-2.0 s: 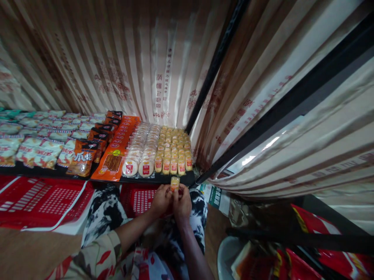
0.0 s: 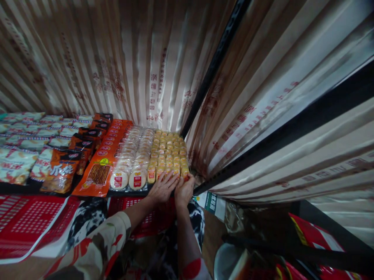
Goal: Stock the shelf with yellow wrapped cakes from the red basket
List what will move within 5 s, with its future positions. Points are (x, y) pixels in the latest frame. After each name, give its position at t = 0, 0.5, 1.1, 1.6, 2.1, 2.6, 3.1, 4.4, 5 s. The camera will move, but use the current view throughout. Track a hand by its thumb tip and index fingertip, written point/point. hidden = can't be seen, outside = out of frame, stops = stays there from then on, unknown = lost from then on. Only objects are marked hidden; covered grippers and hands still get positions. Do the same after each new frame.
left hand: (174, 191)/(180, 180) (174, 190)/(180, 181) (174, 190)/(180, 181) (156, 181)/(160, 169) (132, 164)/(130, 152) (131, 153)/(131, 145) (133, 144)/(133, 137) (137, 136)/(137, 132) (137, 135)/(137, 133)
right hand: (184, 177)/(187, 174) (183, 180)/(186, 175) (181, 184)/(186, 176) (167, 184)/(173, 172) (133, 149)/(135, 141) (132, 148)/(135, 140) (134, 142)/(136, 135) (138, 138)/(140, 132) (138, 137)/(139, 131)

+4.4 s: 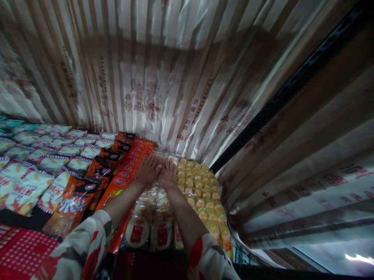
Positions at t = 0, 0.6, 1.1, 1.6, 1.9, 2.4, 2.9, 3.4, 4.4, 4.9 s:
round white wrapped cake with red label: (162, 236) (162, 236) (162, 236) (162, 236) (162, 236) (163, 236) (163, 237) (164, 238) (161, 266) hidden
left hand: (159, 167)/(159, 160) (160, 165)/(159, 160) (160, 165)/(161, 160) (161, 165)/(163, 161) (158, 166)/(156, 156) (142, 246)/(144, 223) (148, 240)/(150, 218) (147, 245)/(150, 225) (154, 253)/(156, 233) (161, 254)/(165, 233)
right hand: (160, 168)/(161, 160) (160, 166)/(161, 159) (161, 166)/(162, 159) (162, 165)/(163, 158) (163, 167)/(168, 158) (152, 257)/(153, 233) (156, 243)/(158, 222) (156, 247)/(156, 228) (171, 249)/(172, 228) (169, 243)/(177, 225)

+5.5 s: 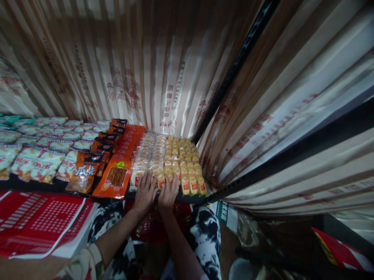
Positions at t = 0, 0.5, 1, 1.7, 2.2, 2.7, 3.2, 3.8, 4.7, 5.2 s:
left hand: (156, 187)/(157, 176) (162, 186)/(160, 175) (161, 183)/(161, 180) (164, 185)/(164, 180) (172, 193)/(171, 181) (176, 194)/(174, 180) (176, 194)/(176, 181) (182, 198)/(187, 188) (180, 191)/(179, 177) unknown
right hand: (165, 185)/(166, 176) (168, 186)/(170, 174) (170, 187)/(171, 176) (178, 193)/(180, 182) (179, 192)/(182, 182) (179, 193)/(183, 181) (181, 193)/(187, 181) (187, 196)/(196, 185) (187, 180)/(195, 171) (186, 179)/(194, 170)

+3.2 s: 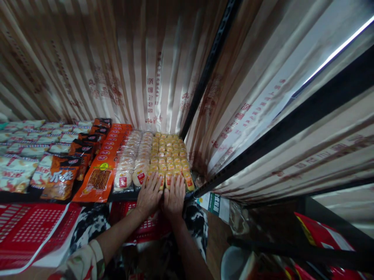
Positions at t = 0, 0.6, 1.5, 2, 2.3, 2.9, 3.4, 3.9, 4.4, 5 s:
left hand: (162, 191)/(162, 178) (168, 195)/(173, 184) (166, 188)/(165, 174) unknown
right hand: (167, 190)/(173, 177) (173, 192)/(181, 181) (173, 176)/(181, 166) (172, 175)/(180, 165) (176, 173)/(183, 163) (176, 172)/(183, 163) (175, 176)/(182, 166) (167, 180)/(173, 169) (167, 181)/(172, 171) (154, 209)/(153, 195)

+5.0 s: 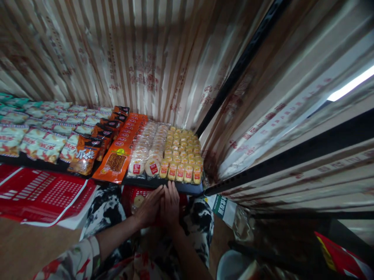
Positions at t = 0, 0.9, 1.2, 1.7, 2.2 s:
left hand: (158, 203)/(164, 192) (146, 176)/(153, 167) (143, 175)/(147, 164) (140, 174)/(142, 162) (141, 171)/(143, 160)
right hand: (164, 199)/(165, 186) (158, 180)/(160, 168) (146, 178)/(148, 166) (145, 178)/(148, 167) (143, 174)/(148, 164)

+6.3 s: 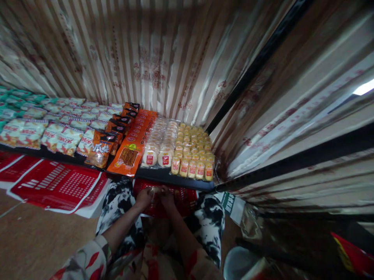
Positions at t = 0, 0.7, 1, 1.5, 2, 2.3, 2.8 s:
round white wrapped cake with red label: hidden (153, 196) (150, 195) (156, 180) (158, 171) (159, 168) (163, 165)
left hand: (151, 192)/(153, 192) (152, 191)/(153, 193) (151, 187)/(153, 188) (151, 178)/(152, 173) (153, 170)/(154, 168) (155, 165)/(155, 164) (158, 163)/(157, 161)
right hand: (160, 192)/(157, 188) (159, 197)/(155, 185) (154, 197)/(152, 185) (160, 183)/(162, 174) (162, 180)/(165, 167) (163, 182)/(163, 169) (162, 182)/(162, 170)

